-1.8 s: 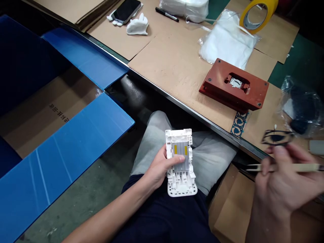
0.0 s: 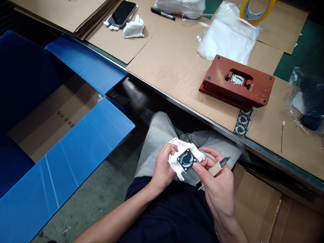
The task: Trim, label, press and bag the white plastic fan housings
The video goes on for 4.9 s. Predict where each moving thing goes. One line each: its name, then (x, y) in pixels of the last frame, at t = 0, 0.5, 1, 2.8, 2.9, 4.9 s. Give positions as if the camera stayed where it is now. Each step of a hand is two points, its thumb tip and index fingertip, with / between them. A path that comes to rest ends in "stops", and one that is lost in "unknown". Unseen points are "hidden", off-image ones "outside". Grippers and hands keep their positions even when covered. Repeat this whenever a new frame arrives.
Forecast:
white plastic fan housing: (185, 158) (186, 159) (178, 149) (270, 33) (284, 22) hidden
black fan-shaped sticker: (186, 159) (187, 159) (175, 144) hidden hidden hidden
beige-handled trimming knife and tweezers: (214, 171) (213, 169) (235, 169) hidden hidden hidden
left hand: (185, 159)/(175, 159) (185, 159)/(176, 159) (188, 156)/(181, 145) unknown
right hand: (196, 164)/(204, 151) (197, 163)/(203, 149) (223, 156)/(219, 153) (284, 43)/outside (310, 20)/outside (223, 35)/(226, 37)

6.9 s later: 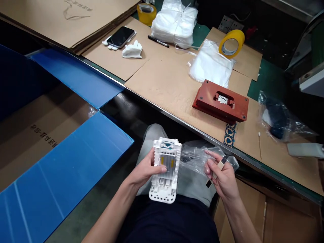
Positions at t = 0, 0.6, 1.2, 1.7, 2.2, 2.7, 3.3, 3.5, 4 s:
white plastic fan housing: (166, 169) (179, 176) (177, 175) (180, 163) (187, 170) (175, 164) (176, 155) (176, 156) (179, 153)
beige-handled trimming knife and tweezers: (217, 171) (221, 179) (209, 191) (196, 192) (196, 191) (195, 190) (202, 174) (204, 169) (193, 191)
clear plastic bag: (207, 159) (222, 160) (204, 161) (185, 159) (186, 167) (176, 169) (182, 158) (178, 157) (179, 151)
left hand: (166, 168)/(165, 150) (179, 181)/(183, 144) (184, 167)/(178, 145) (169, 152)/(172, 158) (186, 176)/(187, 183) (171, 150)/(180, 159) (175, 156)/(171, 143) (173, 162)/(173, 143) (167, 163)/(164, 136)
right hand: (209, 160)/(205, 151) (207, 177)/(196, 172) (197, 189)/(184, 183) (191, 189)/(187, 187) (189, 169)/(190, 165) (186, 184)/(180, 177) (208, 175)/(205, 166) (193, 165)/(191, 158) (194, 165)/(192, 156)

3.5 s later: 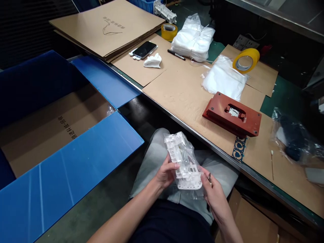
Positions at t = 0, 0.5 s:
beige-handled trimming knife and tweezers: (210, 180) (196, 200)
clear plastic bag: (185, 163) (187, 157)
left hand: (179, 167)/(180, 148) (174, 167)/(173, 140)

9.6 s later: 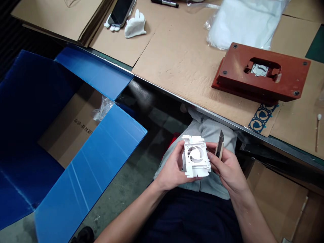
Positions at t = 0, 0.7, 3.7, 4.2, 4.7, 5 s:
white plastic fan housing: (195, 157) (190, 153) hidden (156, 141) (166, 141) (175, 147)
beige-handled trimming knife and tweezers: (219, 147) (225, 147) (218, 165) (216, 164) (221, 150) (221, 152)
left hand: (206, 182)/(195, 141) (197, 173)/(191, 140) unknown
right hand: (205, 153)/(202, 145) (213, 150)/(209, 142) (231, 175)/(218, 161) (236, 178)/(216, 163) (231, 164)/(226, 150) (227, 157)/(220, 151)

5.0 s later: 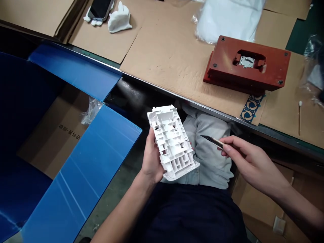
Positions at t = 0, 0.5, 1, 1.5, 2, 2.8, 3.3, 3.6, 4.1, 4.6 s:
white plastic fan housing: (172, 143) (190, 156) (192, 162) (192, 161) (184, 149) (155, 131) (150, 133) (150, 134) stops
beige-handled trimming knife and tweezers: (217, 143) (216, 148) (207, 158) (208, 157) (215, 140) (211, 147) (212, 149) (212, 149) (211, 151) (210, 152)
left hand: (154, 127)/(180, 127) (176, 135)/(201, 140) (181, 140)/(203, 146) (183, 140)/(204, 147) (167, 141)/(186, 134) (171, 134)/(156, 118) (168, 136)/(150, 118) (169, 137)/(149, 119) (170, 139)/(150, 120) (168, 139)/(150, 122)
right hand: (223, 148)/(216, 143) (215, 158)/(193, 158) (207, 218)/(188, 196) (204, 209)/(189, 190) (208, 152)/(195, 145) (203, 150)/(204, 133) (196, 153)/(201, 135) (197, 154)/(202, 134) (197, 154)/(202, 135) (195, 156)/(201, 138)

